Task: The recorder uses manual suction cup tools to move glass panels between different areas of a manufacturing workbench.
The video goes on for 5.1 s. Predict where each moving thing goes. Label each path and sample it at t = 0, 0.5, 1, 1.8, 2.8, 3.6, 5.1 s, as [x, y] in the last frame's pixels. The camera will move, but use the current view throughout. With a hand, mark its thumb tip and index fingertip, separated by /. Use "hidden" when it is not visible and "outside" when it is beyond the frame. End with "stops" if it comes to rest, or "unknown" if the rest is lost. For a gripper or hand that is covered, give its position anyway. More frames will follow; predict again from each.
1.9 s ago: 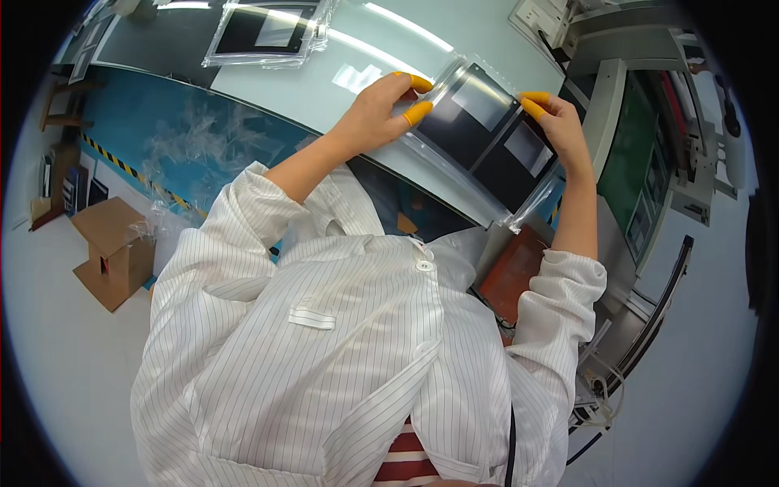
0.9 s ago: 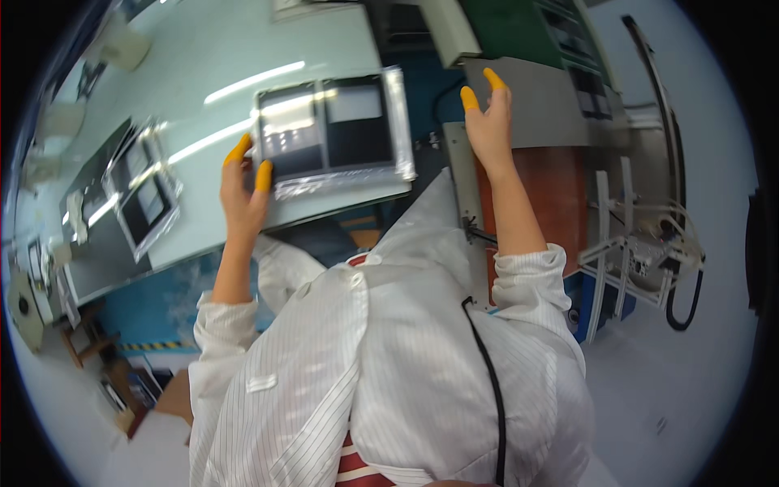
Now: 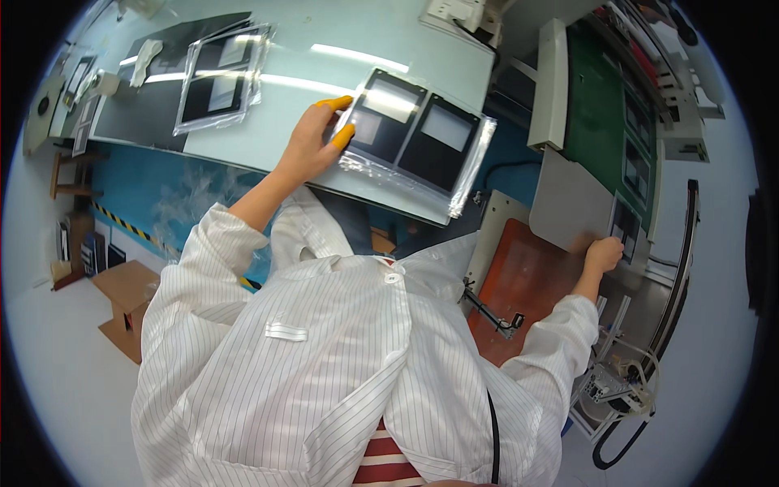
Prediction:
film-covered black glass panel: [624, 228] [586, 225] [584, 196] [409, 132] stops
film-covered black glass panel: [635, 170] [635, 170] [635, 170] [635, 170] [628, 226] [575, 216] [512, 169]
left hand: [347, 129]/[346, 102] [346, 130]/[343, 111] [341, 120]/[343, 103] [352, 130]/[352, 106] [336, 130]/[338, 104] [328, 130]/[342, 108] [335, 129]/[344, 109]
right hand: [605, 241]/[609, 242] [580, 254]/[576, 262] [603, 246]/[606, 239] [499, 134]/[498, 124] [606, 246]/[610, 247] [568, 256]/[566, 252] [560, 232]/[562, 217]

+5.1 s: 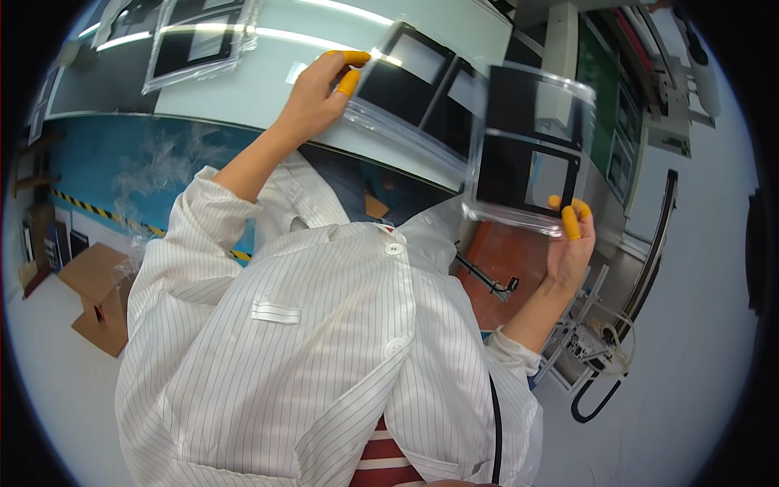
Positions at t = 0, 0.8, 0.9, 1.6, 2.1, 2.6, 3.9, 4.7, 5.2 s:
film-covered black glass panel: [531, 146] [434, 97] stops
film-covered black glass panel: [618, 168] [618, 168] [618, 168] [613, 203] [613, 206] [606, 216] [605, 224] [577, 229] [553, 200]
left hand: [346, 82]/[359, 61] [371, 86]/[369, 58] [367, 87]/[365, 59] [345, 77]/[357, 55] [333, 77]/[345, 56] [339, 80]/[353, 58] [358, 82]/[361, 62] [342, 77]/[354, 55] [333, 63]/[343, 41]
right hand: [567, 210]/[569, 197] [506, 94]/[519, 88] [509, 99]/[524, 91] [590, 196]/[600, 202] [592, 204]/[599, 208] [589, 227]/[587, 241] [585, 239]/[580, 240] [557, 228]/[553, 224] [530, 251]/[531, 237]

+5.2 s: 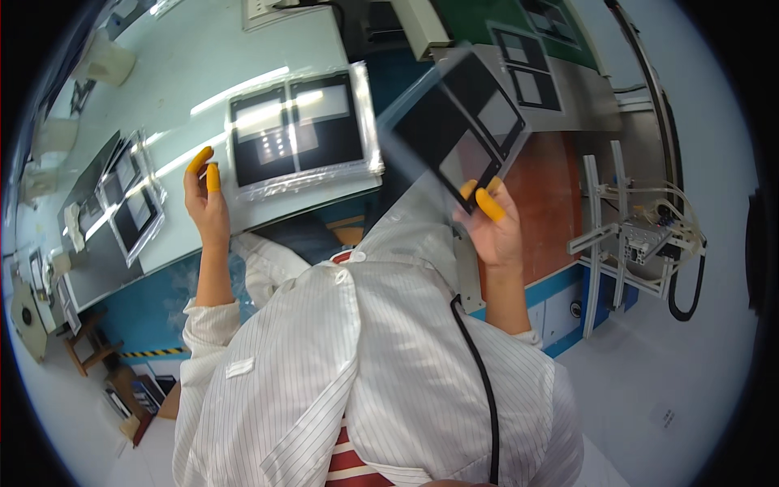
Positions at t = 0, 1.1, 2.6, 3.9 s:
film-covered black glass panel: [456, 128] [252, 135] [286, 146] hidden
film-covered black glass panel: [526, 67] [502, 102] hidden [282, 131]
film-covered black glass panel: [548, 21] [548, 21] [574, 73] [549, 112]
left hand: [215, 169]/[210, 149] [241, 185]/[243, 168] [222, 161]/[227, 143] [239, 144]/[228, 126]
right hand: [491, 190]/[485, 176] [514, 137]/[539, 129] [550, 91]/[565, 90] [545, 135]/[542, 133]

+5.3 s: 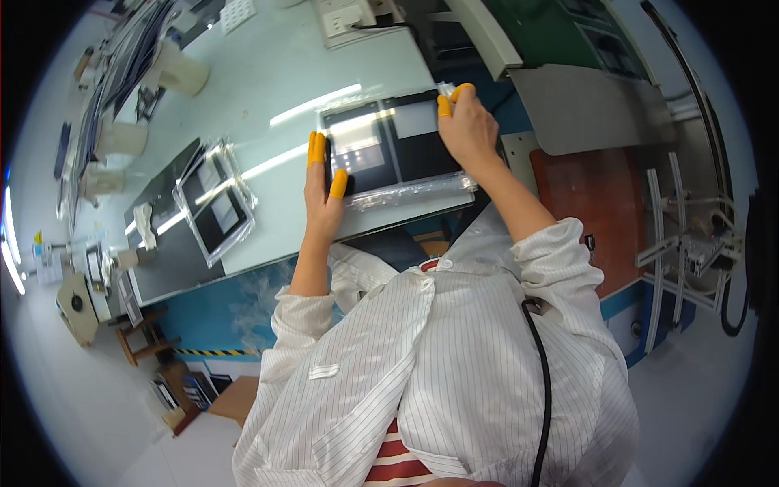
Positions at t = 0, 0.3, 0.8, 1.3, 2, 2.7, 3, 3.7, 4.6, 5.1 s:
film-covered black glass panel: [612, 51] [612, 51] [612, 51] [638, 99] [594, 104] [469, 130] [397, 144] stops
film-covered black glass panel: [589, 10] [589, 10] [589, 10] [589, 10] [589, 10] [589, 10] [589, 10] [589, 10] [629, 91] [606, 115]
right hand: [445, 105]/[461, 99] [443, 109]/[456, 100] [586, 90]/[599, 87] [614, 121]/[617, 116] [592, 137]/[589, 146] [565, 105]/[553, 97] [473, 81]/[464, 81] [498, 77]/[502, 62] [615, 109]/[621, 111] [609, 163]/[618, 165]

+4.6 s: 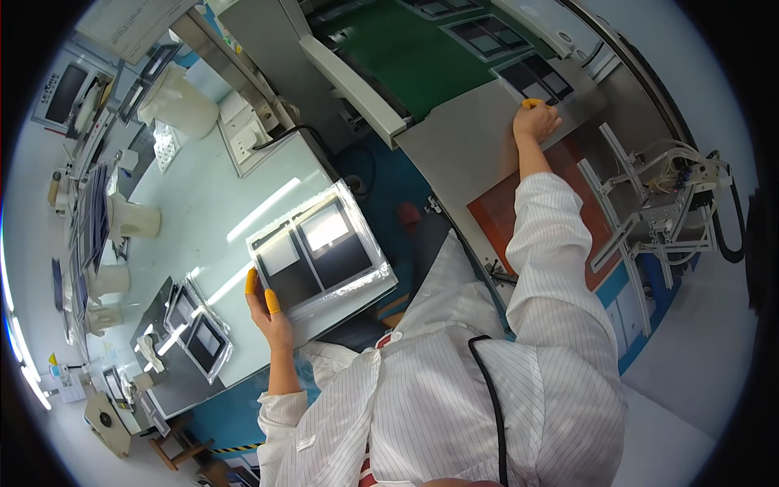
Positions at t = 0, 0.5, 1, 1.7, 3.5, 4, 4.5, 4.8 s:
film-covered black glass panel: [534, 80] [514, 124] [460, 108] [312, 249] [309, 250] [309, 250] [309, 250] hidden
film-covered black glass panel: [486, 37] [486, 37] [486, 37] [486, 37] [534, 88] [511, 127] [374, 149] [315, 264]
right hand: [527, 107]/[534, 105] [535, 171]/[546, 167] [518, 149]/[515, 142] [349, 162]/[346, 163] [526, 110]/[534, 104] [536, 150]/[536, 158] [448, 145]/[439, 132] [342, 177]/[338, 176]

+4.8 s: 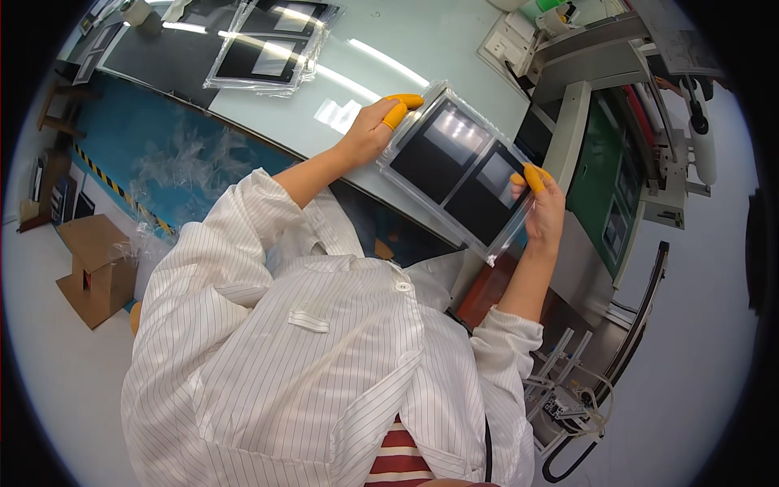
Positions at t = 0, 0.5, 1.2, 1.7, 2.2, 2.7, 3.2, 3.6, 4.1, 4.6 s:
film-covered black glass panel: [615, 229] [615, 229] [615, 229] [621, 255] [599, 270] [566, 272] [555, 211] [474, 164] [476, 161] [480, 157]
left hand: [399, 113]/[418, 99] [410, 126]/[420, 103] [401, 126]/[410, 98] [390, 121]/[396, 92] [399, 123]/[408, 96] [403, 125]/[411, 97] [404, 121]/[416, 101] [407, 116]/[418, 103] [406, 126]/[419, 103] [406, 126]/[418, 104]
right hand: [535, 172]/[528, 164] [524, 160]/[515, 155] [570, 242]/[580, 249] [586, 251]/[595, 254] [568, 269]/[572, 271] [537, 305]/[538, 305] [574, 274]/[573, 262] [528, 177]/[522, 171] [519, 182]/[524, 174] [514, 181]/[527, 180]

